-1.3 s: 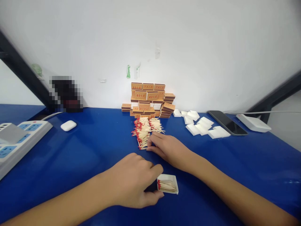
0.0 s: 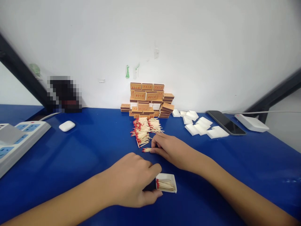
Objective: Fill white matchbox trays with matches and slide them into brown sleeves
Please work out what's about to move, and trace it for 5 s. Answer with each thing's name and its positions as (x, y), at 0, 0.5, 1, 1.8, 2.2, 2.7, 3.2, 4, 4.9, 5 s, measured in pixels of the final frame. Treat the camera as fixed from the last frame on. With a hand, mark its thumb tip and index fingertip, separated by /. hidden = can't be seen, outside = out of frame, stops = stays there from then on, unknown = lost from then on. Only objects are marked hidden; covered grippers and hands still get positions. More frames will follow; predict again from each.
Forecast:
white matchbox tray: (166, 183) (159, 170) (156, 164) (154, 160) stops
small bunch of red-tipped matches: (148, 150) (160, 146) (161, 146) (161, 147) (160, 148) (155, 155) (152, 157) hidden hidden hidden
left hand: (157, 193)/(152, 181) (153, 179)/(147, 169) (150, 172)/(144, 164) (148, 167)/(143, 158) (148, 167)/(143, 158) (148, 167)/(143, 158) (148, 167)/(142, 160) stops
right hand: (150, 149)/(155, 152) (166, 146)/(168, 147) (168, 141)/(170, 146) (162, 146)/(169, 151) (162, 147)/(166, 151) (161, 153)/(165, 157) (157, 156)/(159, 158) (153, 160)/(157, 163) (157, 159)/(160, 162) (157, 159)/(161, 163)

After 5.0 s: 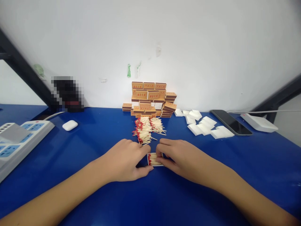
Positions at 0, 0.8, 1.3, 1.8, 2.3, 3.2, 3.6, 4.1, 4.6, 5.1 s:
white matchbox tray: (155, 160) (163, 175) (165, 176) (163, 174) (157, 159) (155, 155) stops
few red-tipped matches: hidden hidden hidden hidden (155, 130) (156, 153) stops
left hand: (150, 166)/(143, 159) (155, 183)/(148, 174) (156, 184)/(150, 174) (156, 181)/(149, 172) (152, 166)/(146, 158) (151, 161)/(146, 153) stops
right hand: (159, 158)/(163, 162) (156, 143)/(152, 137) (147, 137)/(140, 129) (149, 136)/(148, 138) (156, 133)/(156, 134) (159, 153)/(157, 157) (166, 152)/(164, 150) (165, 151)/(167, 157) (165, 149)/(167, 154) (165, 151)/(164, 154)

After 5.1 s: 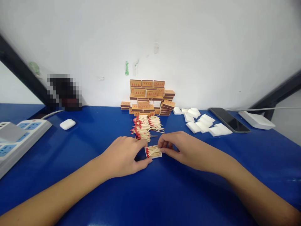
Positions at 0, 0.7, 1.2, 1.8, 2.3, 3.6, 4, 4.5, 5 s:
white matchbox tray: (153, 152) (153, 152) (153, 153) (153, 153) (153, 154) (158, 161) (155, 156) (154, 153) (157, 159)
single red-tipped match: (154, 136) (154, 136) (154, 136) (154, 136) (154, 136) (153, 137) (153, 137) (154, 150) hidden
left hand: (150, 159)/(146, 149) (149, 159)/(145, 150) (149, 159)/(144, 151) (149, 159)/(144, 150) (149, 159)/(143, 152) (151, 168)/(147, 159) (150, 162)/(146, 153) (149, 159)/(145, 150) (152, 165)/(148, 156)
right hand: (162, 149)/(161, 152) (159, 148)/(158, 152) (158, 149)/(157, 152) (158, 148)/(158, 151) (156, 148)/(156, 153) (158, 136)/(157, 137) (157, 138)/(157, 138) (160, 147)/(161, 149) (162, 133)/(164, 134)

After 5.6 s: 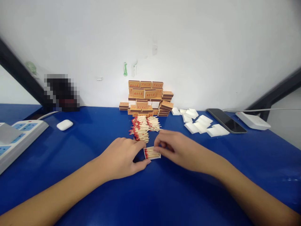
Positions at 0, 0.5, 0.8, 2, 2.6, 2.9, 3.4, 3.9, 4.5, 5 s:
white matchbox tray: (152, 153) (156, 160) (152, 154) (154, 156) (153, 154) stops
single red-tipped match: hidden (157, 131) (151, 150) hidden hidden hidden hidden hidden hidden hidden
small bunch of red-tipped matches: hidden hidden hidden (162, 138) (156, 150) (153, 153) stops
left hand: (147, 160)/(143, 150) (151, 167)/(145, 158) (148, 160)/(143, 151) stops
right hand: (157, 146)/(160, 150) (163, 130)/(164, 133) (158, 148)/(161, 151) (165, 137)/(172, 141) (161, 149)/(167, 152) (159, 154)/(163, 157) (159, 149)/(165, 152) (159, 148)/(165, 151) (160, 144)/(162, 149) (164, 147)/(168, 152)

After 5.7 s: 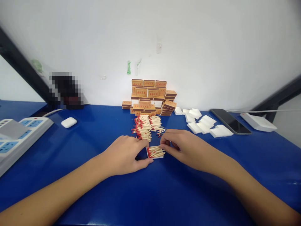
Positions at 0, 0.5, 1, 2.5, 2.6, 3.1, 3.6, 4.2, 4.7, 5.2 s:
right hand: (164, 145)/(166, 151) (163, 146)/(162, 151) (163, 146)/(167, 151) (164, 152)/(167, 158) (165, 152)/(167, 158) (163, 152)/(167, 158) (161, 153)/(166, 157) (159, 151)/(161, 155) (157, 151)/(162, 154) (159, 152)/(167, 156)

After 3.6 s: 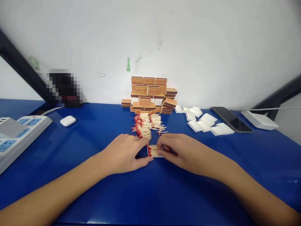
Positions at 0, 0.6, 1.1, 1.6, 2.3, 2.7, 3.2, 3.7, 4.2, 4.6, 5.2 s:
right hand: (161, 151)/(166, 156) (159, 150)/(161, 154) (158, 149)/(162, 152) (159, 150)/(167, 154) (160, 151)/(168, 155) (158, 150)/(161, 153) (156, 154)/(161, 158) (156, 151)/(160, 155) (158, 152)/(165, 157) (157, 153)/(166, 156) (159, 148)/(156, 153)

